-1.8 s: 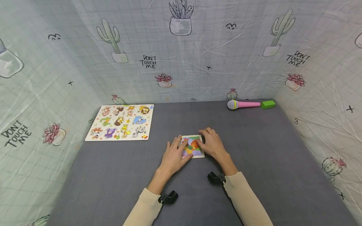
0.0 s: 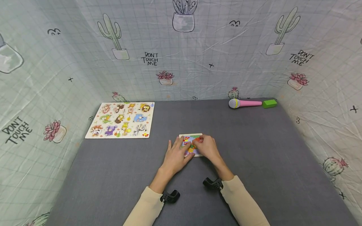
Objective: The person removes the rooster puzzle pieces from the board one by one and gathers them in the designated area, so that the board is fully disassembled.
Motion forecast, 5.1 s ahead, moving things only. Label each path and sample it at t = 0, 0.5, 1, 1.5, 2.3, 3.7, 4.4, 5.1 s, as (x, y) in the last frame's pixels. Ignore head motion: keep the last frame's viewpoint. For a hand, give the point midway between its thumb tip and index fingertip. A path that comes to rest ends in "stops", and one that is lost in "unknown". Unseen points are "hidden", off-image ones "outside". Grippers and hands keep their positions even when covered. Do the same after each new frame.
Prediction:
green and red jigsaw piece: (199, 137) (198, 137) (198, 137) (198, 136) (198, 137) (198, 135) (222, 121) (239, 120)
right hand: (195, 140) (197, 138) (198, 138) (198, 138) (197, 136) (198, 134) (223, 120) (241, 119)

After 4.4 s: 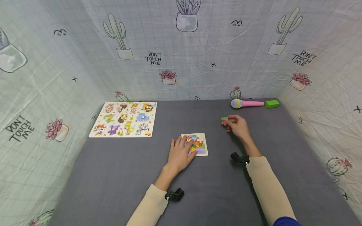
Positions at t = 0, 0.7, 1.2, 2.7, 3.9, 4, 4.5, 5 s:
green and red jigsaw piece: (225, 121) (241, 120) (242, 120) (244, 119) stops
left hand: (194, 146) (194, 146) (194, 146) (194, 147) (170, 125) (170, 124) (173, 124) (175, 126)
right hand: (226, 119) (243, 119) (245, 119) (246, 118) (223, 115) (220, 117) (205, 121) (203, 123)

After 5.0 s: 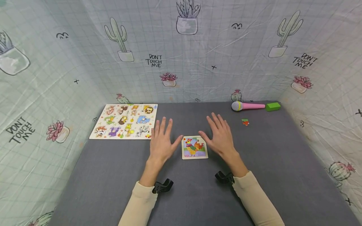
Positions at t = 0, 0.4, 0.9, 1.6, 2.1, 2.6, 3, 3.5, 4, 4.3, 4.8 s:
light blue jigsaw piece: (193, 140) (193, 140) (193, 140) (193, 140) (193, 140) (194, 141) (196, 136) (212, 126) (226, 122) (231, 121) (234, 121)
left hand: (175, 128) (182, 136) (187, 145) stops
right hand: (203, 126) (198, 132) (196, 140) (196, 141) (196, 141) (196, 141) (199, 136) (215, 124) (230, 120) (235, 120) (238, 119)

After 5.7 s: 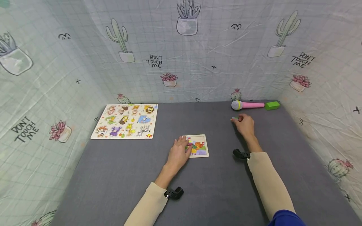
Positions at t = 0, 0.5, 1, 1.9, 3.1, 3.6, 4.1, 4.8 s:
rooster head jigsaw piece: (188, 139) (188, 139) (188, 139) (188, 139) (187, 139) (186, 138) (194, 131) (215, 121)
left hand: (189, 144) (187, 147) (187, 152) stops
right hand: (235, 117) (219, 118) (200, 129) (188, 142) (188, 141) (188, 140) (196, 131) (217, 121)

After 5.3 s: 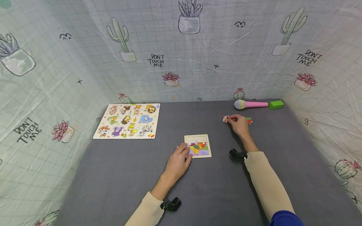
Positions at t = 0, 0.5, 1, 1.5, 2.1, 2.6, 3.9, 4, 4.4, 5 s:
left hand: (189, 152) (189, 152) (189, 152) (189, 152) (190, 152) (198, 154) stops
right hand: (228, 119) (228, 120) (228, 121) (226, 119) (211, 132) (205, 141) (204, 144) (204, 144) (205, 143) (208, 142)

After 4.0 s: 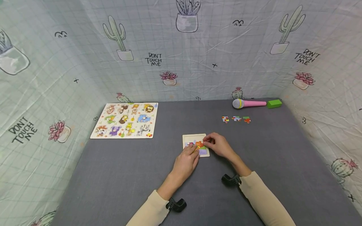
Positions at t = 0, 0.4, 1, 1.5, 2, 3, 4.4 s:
orange and green jigsaw piece: (201, 144) (201, 144) (203, 142) (217, 130) (230, 126) (249, 127) hidden
right hand: (202, 143) (203, 143) (206, 141) (220, 131) (234, 126) (253, 126) (236, 123)

